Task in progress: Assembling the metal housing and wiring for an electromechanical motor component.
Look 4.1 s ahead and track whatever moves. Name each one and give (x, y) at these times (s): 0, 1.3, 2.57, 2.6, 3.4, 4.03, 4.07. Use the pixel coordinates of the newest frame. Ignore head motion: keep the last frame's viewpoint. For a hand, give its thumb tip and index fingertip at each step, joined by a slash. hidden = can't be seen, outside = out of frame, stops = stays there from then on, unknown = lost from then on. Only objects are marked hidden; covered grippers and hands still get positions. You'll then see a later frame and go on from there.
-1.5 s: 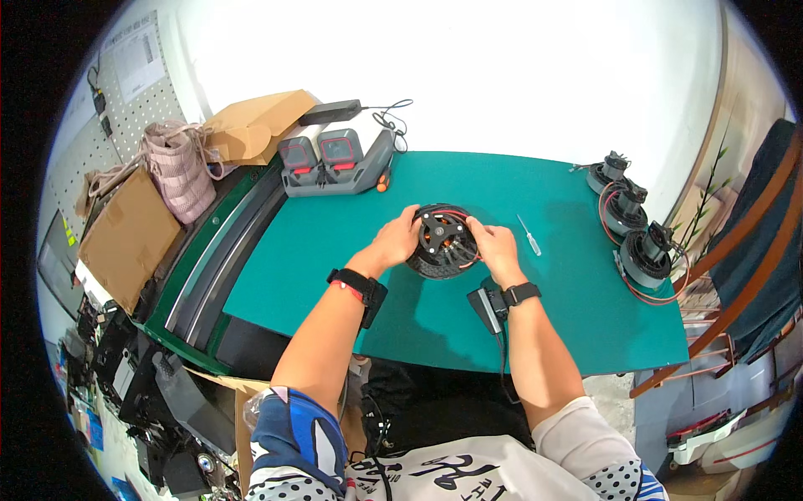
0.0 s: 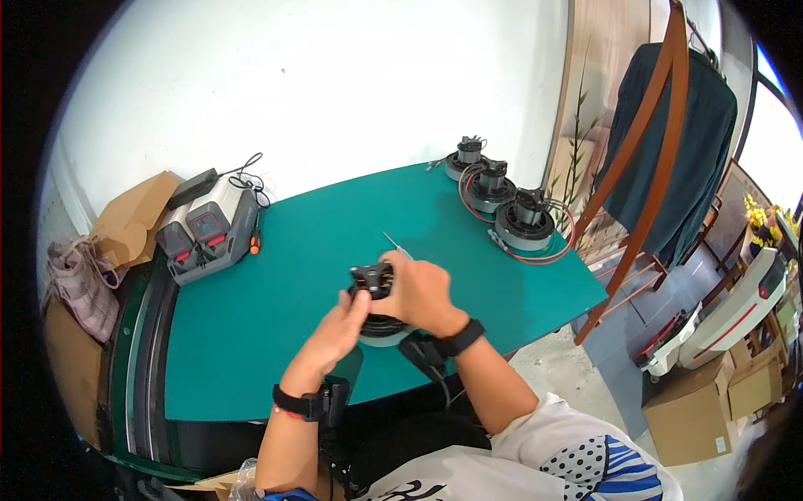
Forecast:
black vacuum motor with metal housing and wires: (379, 304) (545, 275) stops
left hand: (363, 292)/(346, 295) (298, 343)/(280, 316) outside outside outside outside outside
right hand: (364, 301)/(389, 266) (549, 248)/(592, 211) (400, 246)/(399, 241) (401, 245)/(399, 241) (406, 242)/(407, 239) (403, 248)/(404, 243) (403, 248)/(404, 244)

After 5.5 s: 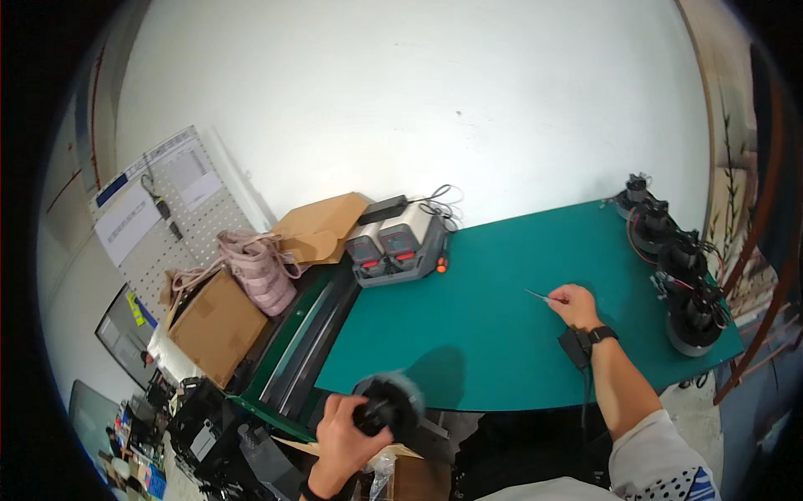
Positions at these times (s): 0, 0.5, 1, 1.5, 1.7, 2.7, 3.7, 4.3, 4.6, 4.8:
black vacuum motor with metal housing and wires: (389, 405) (516, 327) (502, 315) (503, 312) (503, 309) (508, 313) (503, 304) (508, 300) (503, 291) (498, 281)
small clear-handled screwdriver: (543, 297) (542, 293) (552, 284) (560, 283) stops
left hand: (385, 428)/(364, 404) (518, 316)/(497, 303) (508, 297)/(485, 293) (483, 306)/(482, 311) (480, 293)/(491, 301) (477, 308)/(470, 315) (475, 300)/(472, 291) (499, 313)/(495, 281) (536, 309)/(556, 281) (531, 296)/(553, 275)
right hand: (549, 303)/(552, 298) (547, 301)/(551, 293) (559, 292)/(563, 285) (547, 295)/(547, 288) (514, 321)/(518, 304) (527, 320)/(520, 320) (519, 353)/(517, 353) (550, 296)/(536, 288) (548, 315)/(544, 309) (540, 315)/(535, 301)

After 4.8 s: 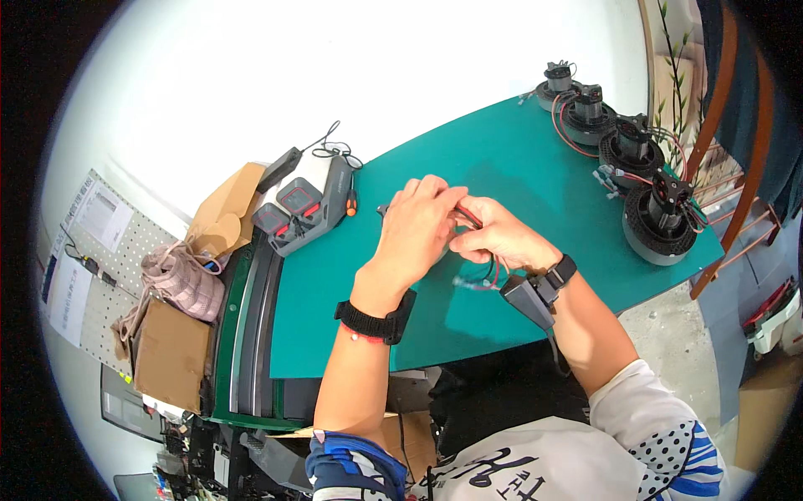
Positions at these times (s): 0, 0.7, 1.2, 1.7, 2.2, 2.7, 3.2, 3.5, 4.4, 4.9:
black vacuum motor with metal housing and wires: (394, 215) (417, 228) (422, 228) (422, 229) (422, 236) (419, 239) (423, 237) (415, 239) (406, 253) (410, 236)
left hand: (442, 223)/(463, 191) (457, 229)/(453, 220) (463, 250)/(461, 239) (466, 258)/(461, 240) (382, 228)/(386, 226) (398, 262)/(397, 247) (392, 255)/(395, 247) (389, 256)/(395, 253) (375, 265)/(394, 276) (367, 237)/(391, 266)
right hand: (456, 245)/(446, 229) (488, 200)/(501, 191) (503, 173)/(499, 157) (494, 190)/(482, 175) (473, 215)/(487, 188) (466, 201)/(459, 213) (473, 200)/(477, 192) (453, 244)/(455, 232) (432, 244)/(430, 220) (434, 236)/(439, 204)

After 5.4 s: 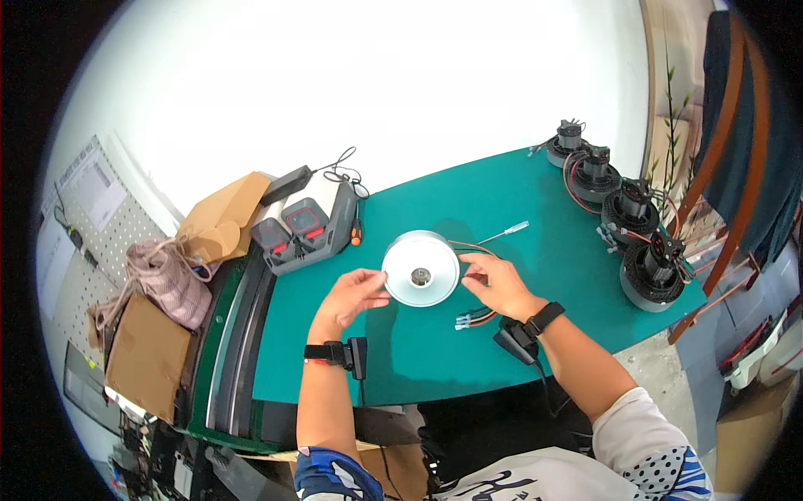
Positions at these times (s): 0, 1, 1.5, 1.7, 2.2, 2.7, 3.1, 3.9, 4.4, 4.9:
black vacuum motor with metal housing and wires: (420, 268) (408, 272) stops
small clear-handled screwdriver: (507, 232) (507, 232) (507, 232) (507, 232) (500, 233) (503, 195) (368, 246) (363, 258) (364, 270) (385, 262)
left hand: (384, 275)/(387, 280) (375, 270)/(381, 260) (372, 275)/(379, 266) (372, 278)/(376, 271) (373, 277)/(377, 272) (373, 276)/(380, 263) (374, 278)/(384, 264) stops
right hand: (465, 283)/(464, 254) (431, 258)/(434, 250) (432, 272)/(438, 254) (431, 276)/(434, 254) (500, 224)/(503, 214) (519, 214)/(517, 206) (394, 238)/(394, 238) (378, 240)/(395, 249) (372, 257)/(395, 256) (413, 229)/(420, 249)

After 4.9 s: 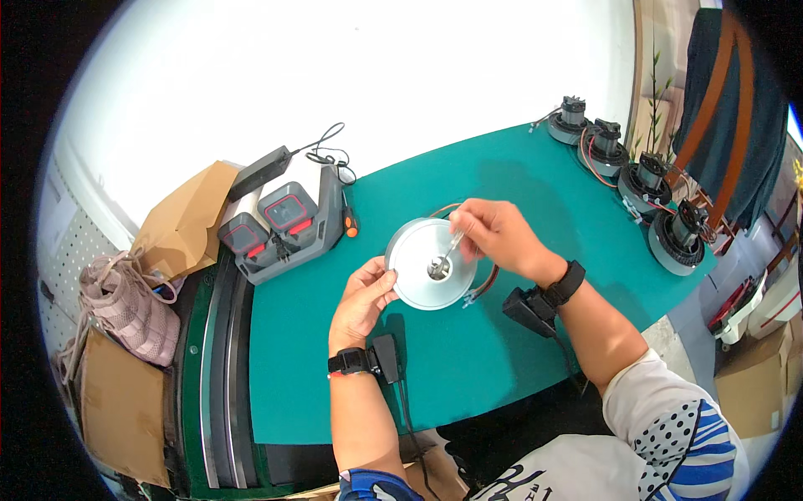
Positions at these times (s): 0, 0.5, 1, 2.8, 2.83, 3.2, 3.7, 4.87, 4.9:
small clear-handled screwdriver: (452, 245) (528, 192) (533, 210) stops
left hand: (393, 271)/(398, 262) (391, 271)/(398, 259) (391, 271)/(398, 259) (378, 259)/(397, 253) (377, 259)/(397, 254) (377, 257)/(395, 252) (376, 259)/(394, 255) (371, 262)/(391, 264) (375, 267)/(391, 267)
right hand: (456, 206)/(460, 231) (539, 187)/(536, 190) (490, 248)/(500, 257) (487, 223)/(481, 241) (492, 224)/(485, 241) (501, 191)/(493, 193) (466, 200)/(463, 183) (467, 240)/(451, 235) (470, 234)/(451, 233)

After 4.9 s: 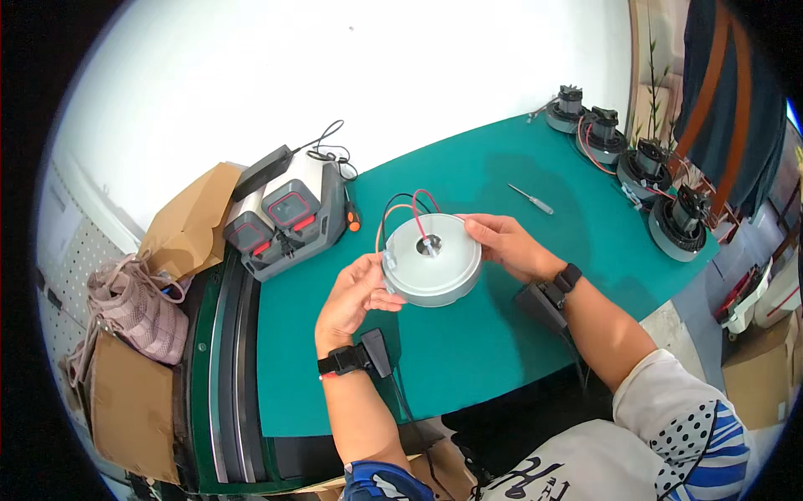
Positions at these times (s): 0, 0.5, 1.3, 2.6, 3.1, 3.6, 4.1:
black vacuum motor with metal housing and wires: (432, 259) (428, 266) (423, 263) (441, 261) (455, 239) (460, 238) (466, 241)
left hand: (376, 259)/(392, 259) (381, 274)/(386, 244) (471, 251)/(478, 237) (472, 302)/(406, 255) (425, 221)/(424, 206) (428, 251)/(433, 200) (460, 251)/(429, 211)
right hand: (467, 224)/(449, 224) (462, 222)/(442, 225) (476, 225)/(463, 203) (471, 282)/(454, 214) (472, 251)/(474, 209) (476, 249)/(479, 211) (475, 256)/(479, 210)

